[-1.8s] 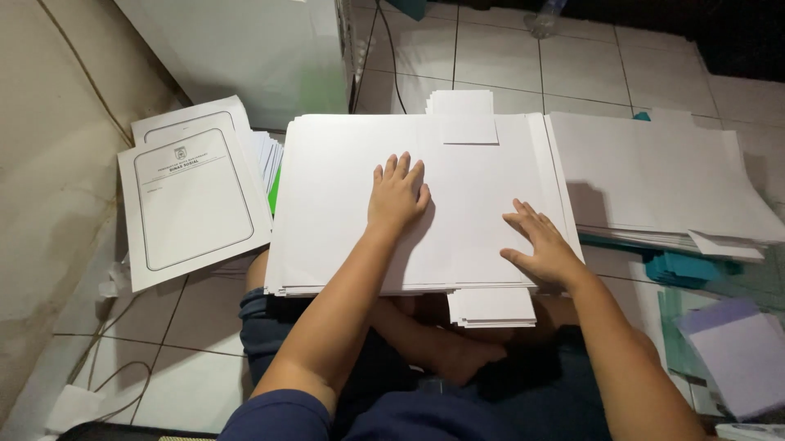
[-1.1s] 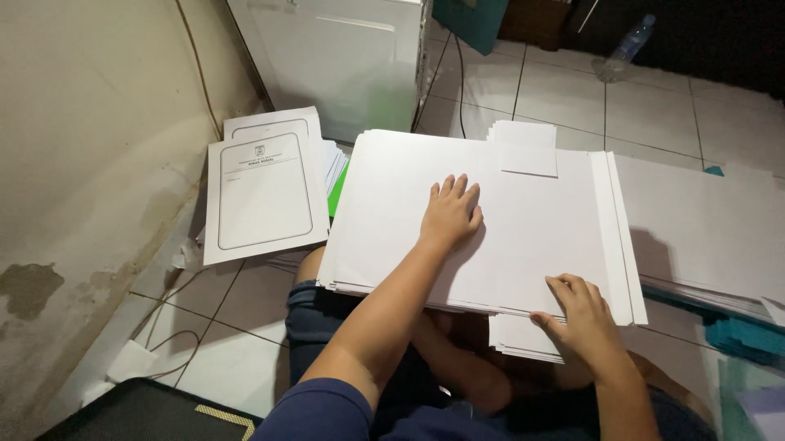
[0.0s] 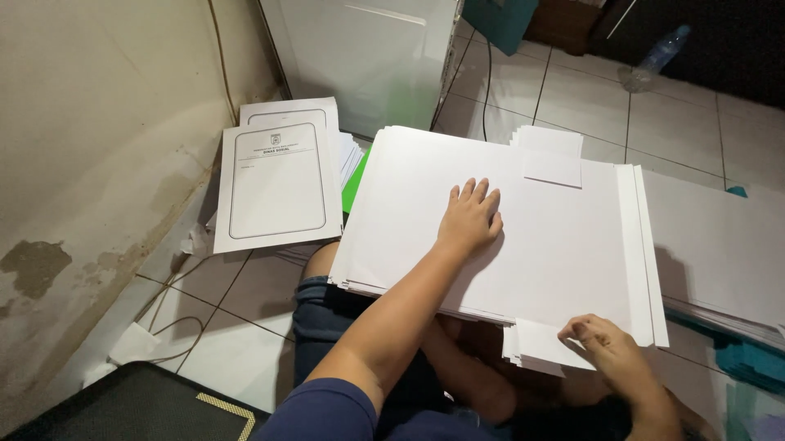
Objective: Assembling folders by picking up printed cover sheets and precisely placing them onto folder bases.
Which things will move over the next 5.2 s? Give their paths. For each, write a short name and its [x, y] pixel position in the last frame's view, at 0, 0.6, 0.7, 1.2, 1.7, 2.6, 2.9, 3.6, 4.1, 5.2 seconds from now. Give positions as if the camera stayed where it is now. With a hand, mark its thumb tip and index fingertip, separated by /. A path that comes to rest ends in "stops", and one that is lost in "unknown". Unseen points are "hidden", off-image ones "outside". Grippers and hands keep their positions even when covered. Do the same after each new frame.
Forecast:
white folder with side flaps: [500, 230] [498, 223] [498, 220] [496, 208] [495, 221] [501, 209] [509, 201] [505, 228] [519, 217] [450, 204]
left hand: [496, 216]/[496, 193] [502, 215]/[501, 192] [503, 215]/[501, 191] [502, 214]/[500, 188] [503, 215]/[501, 190] [500, 213]/[496, 186] [498, 211]/[492, 184] [502, 212]/[492, 181] [511, 171]/[506, 148] [247, 232]/[208, 235]
right hand: [578, 325]/[561, 338] [519, 264]/[541, 242] [516, 261]/[540, 226] [537, 356]/[526, 288] [526, 246]/[528, 224] [521, 150]/[524, 148] [528, 141]/[532, 149] [584, 258]/[613, 235] [580, 256]/[610, 233] [327, 251]/[315, 221]

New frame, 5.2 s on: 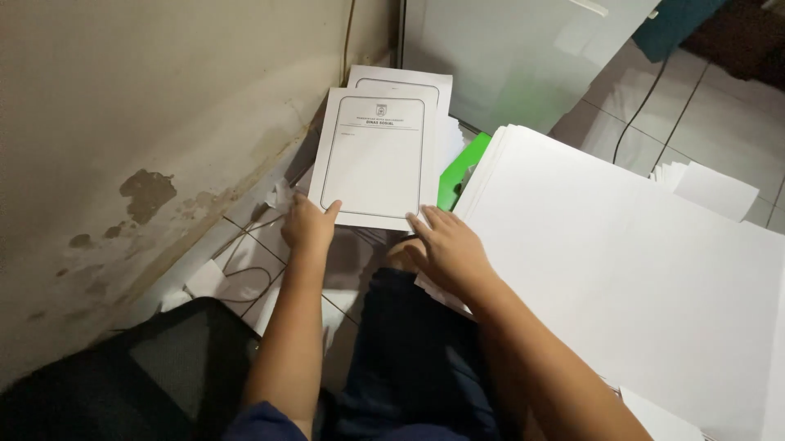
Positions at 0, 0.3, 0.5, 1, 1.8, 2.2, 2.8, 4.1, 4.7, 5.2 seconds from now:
white folder with printed cover: [375, 156] [378, 154] [392, 121] outside [693, 309] [690, 306] [714, 300] [612, 278] [604, 275] [601, 278]
left hand: [337, 203]/[300, 196] [317, 194]/[317, 195] [317, 192]/[317, 183] [595, 295]/[604, 297] [613, 311]/[626, 269] [609, 315]/[622, 273] [603, 300]/[615, 277] [645, 248]/[648, 222] [646, 250]/[645, 222] [640, 249]/[641, 221]
right hand: [421, 249]/[416, 215] [382, 243]/[389, 219] [436, 229]/[450, 196] outside [773, 399]/outside [765, 391]/outside outside [600, 332]/[613, 299] [727, 397]/[753, 367] outside

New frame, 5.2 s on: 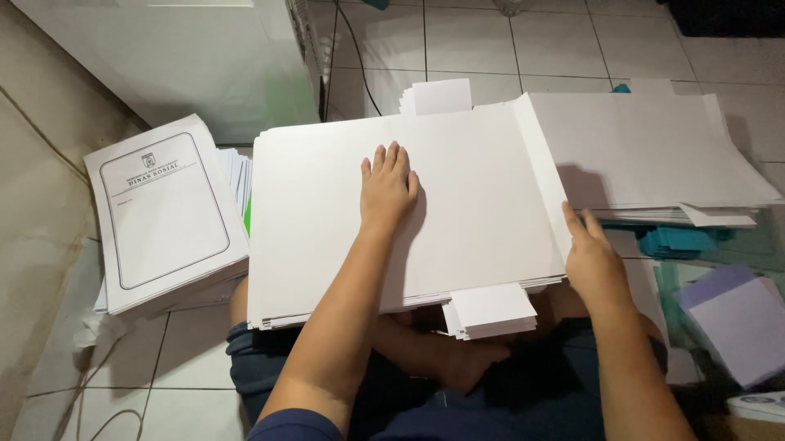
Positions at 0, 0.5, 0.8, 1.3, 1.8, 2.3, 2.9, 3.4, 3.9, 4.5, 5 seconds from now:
white folder with printed cover: [411, 211] [403, 210] [399, 207] [401, 207] [394, 208] [402, 207] [390, 194] [383, 183] stops
left hand: [411, 174]/[403, 151] [421, 176]/[401, 148] [427, 178]/[402, 147] [428, 172]/[401, 143] [425, 178]/[406, 151] [410, 320]/[429, 264] [393, 285]/[423, 245] [386, 267]/[416, 231] [387, 263]/[416, 229] [388, 259]/[416, 227] [383, 267]/[414, 226]
right hand: [575, 241]/[565, 205] [519, 218]/[529, 190] [523, 226]/[533, 195] [502, 136]/[510, 113] [529, 236]/[539, 203] [524, 233]/[541, 204] [512, 211]/[532, 184] [503, 191]/[519, 165] [503, 189]/[520, 164] stops

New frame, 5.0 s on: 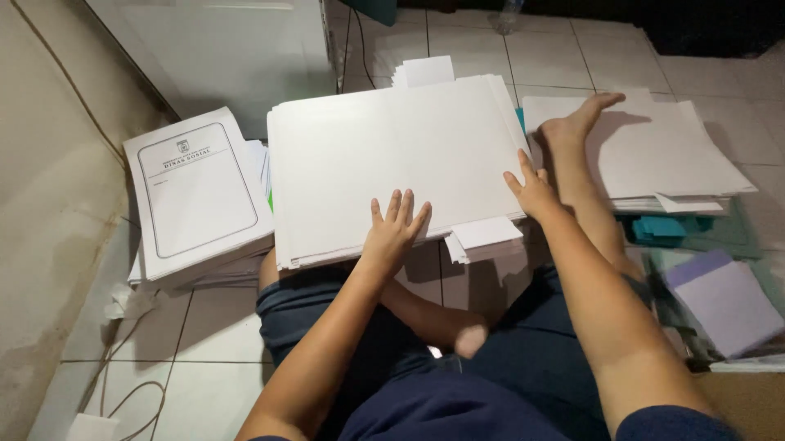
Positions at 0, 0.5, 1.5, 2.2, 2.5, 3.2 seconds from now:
white folder with printed cover: [399, 165] [407, 170] [425, 200] [424, 200] [429, 202] [422, 203]
left hand: [399, 246]/[429, 206] [390, 262]/[423, 220] [409, 271]/[426, 243] [412, 283]/[425, 243] [440, 273]/[427, 238] [416, 162]/[406, 137]
right hand: [506, 172]/[523, 153] [518, 204]/[526, 202] [497, 245]/[506, 205] [401, 181]/[411, 147] [410, 179]/[421, 152] [464, 262]/[473, 218]

